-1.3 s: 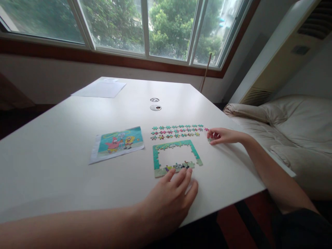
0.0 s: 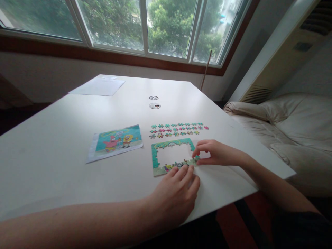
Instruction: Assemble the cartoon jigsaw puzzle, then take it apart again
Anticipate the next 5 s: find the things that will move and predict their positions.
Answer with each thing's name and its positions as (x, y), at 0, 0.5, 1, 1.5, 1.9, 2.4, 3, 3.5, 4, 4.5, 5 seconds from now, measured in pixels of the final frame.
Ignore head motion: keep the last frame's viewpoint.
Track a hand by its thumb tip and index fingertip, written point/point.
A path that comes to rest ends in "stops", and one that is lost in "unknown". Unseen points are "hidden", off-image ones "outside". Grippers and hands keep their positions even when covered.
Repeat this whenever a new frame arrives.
left hand: (195, 193)/(197, 180) (195, 194)/(196, 180) (203, 193)/(198, 167) (205, 189)/(199, 167) (204, 190)/(199, 167) (159, 168)/(159, 148) (156, 172)/(154, 145) (155, 171)/(153, 145) (151, 166)/(145, 146) (149, 170)/(141, 151) (151, 173)/(149, 155)
right hand: (199, 164)/(196, 161) (199, 162)/(196, 159) (202, 161)/(200, 159) (202, 161)/(200, 158) (202, 161)/(200, 158) (199, 162)/(190, 140) (198, 166)/(189, 142) unknown

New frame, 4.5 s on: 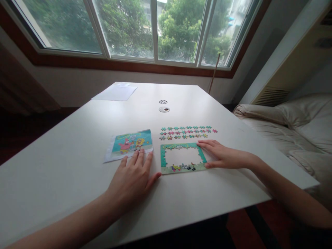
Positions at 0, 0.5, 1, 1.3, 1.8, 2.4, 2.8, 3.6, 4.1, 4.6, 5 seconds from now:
left hand: (158, 172)/(151, 154) (160, 174)/(158, 158) (162, 175)/(162, 160) (163, 177)/(163, 162) (161, 168)/(162, 155) (161, 169)/(163, 155) (161, 169)/(162, 155) (162, 172)/(165, 163) (163, 180)/(166, 176) stops

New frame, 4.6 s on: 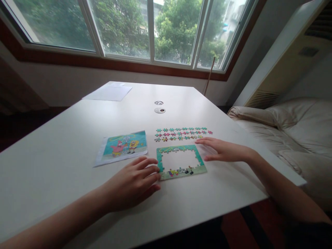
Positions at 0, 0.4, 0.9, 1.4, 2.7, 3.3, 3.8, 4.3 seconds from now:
teal puzzle piece: (185, 129) (185, 129) (185, 128) (168, 161) (165, 167) stops
left hand: (158, 184)/(162, 180) (157, 185)/(161, 181) (157, 184)/(161, 180) (158, 186)/(163, 180) (163, 191)/(167, 182) (163, 195)/(170, 183) (155, 164)/(159, 153) (155, 165)/(160, 155)
right hand: (206, 160)/(195, 144) (198, 128)/(195, 129) (187, 129)/(186, 128) (169, 159)/(167, 157) (195, 160)/(188, 145) (205, 170)/(193, 146) stops

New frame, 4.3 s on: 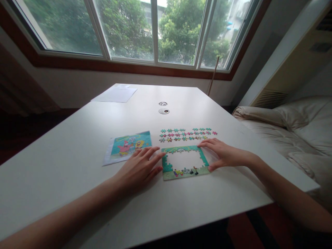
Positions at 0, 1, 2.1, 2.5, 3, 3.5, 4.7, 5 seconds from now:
teal and pink puzzle piece: (184, 134) (184, 134) (184, 134) (184, 134) (184, 134) (169, 154) (170, 157) (174, 153)
left hand: (160, 165)/(165, 155) (161, 168)/(166, 160) (162, 171)/(167, 165) stops
right hand: (209, 172)/(198, 147) (210, 172)/(198, 147) (197, 140)/(195, 141) (186, 135)/(184, 134) (186, 136)/(185, 133) (171, 155)/(171, 153) (174, 157)/(173, 157) (179, 154)/(180, 154)

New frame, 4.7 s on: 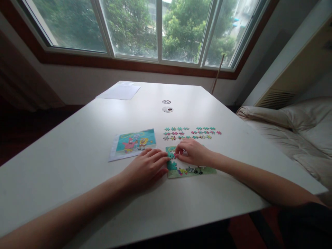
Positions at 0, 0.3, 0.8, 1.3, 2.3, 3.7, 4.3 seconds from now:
right hand: (178, 155)/(177, 156) (183, 152)/(184, 153) (182, 153)/(183, 154) (180, 153)/(182, 154) (185, 154)/(182, 156) (184, 152)/(181, 153) (185, 153)/(180, 153)

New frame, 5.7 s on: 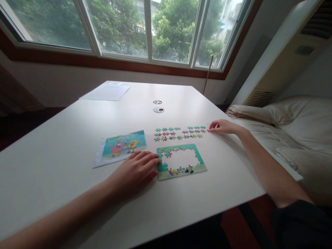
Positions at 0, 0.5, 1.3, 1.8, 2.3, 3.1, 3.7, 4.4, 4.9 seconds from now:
teal and pink puzzle piece: (203, 131) (204, 131) (192, 134) (184, 158) (182, 160) (175, 160) (163, 161) stops
right hand: (209, 131)/(210, 131) (206, 132)/(204, 130) (194, 137)/(196, 134) (184, 153)/(179, 156) (186, 162)/(184, 160) (179, 161)/(180, 159) (165, 160)/(165, 159) (170, 164)/(169, 165) (172, 163)/(169, 165)

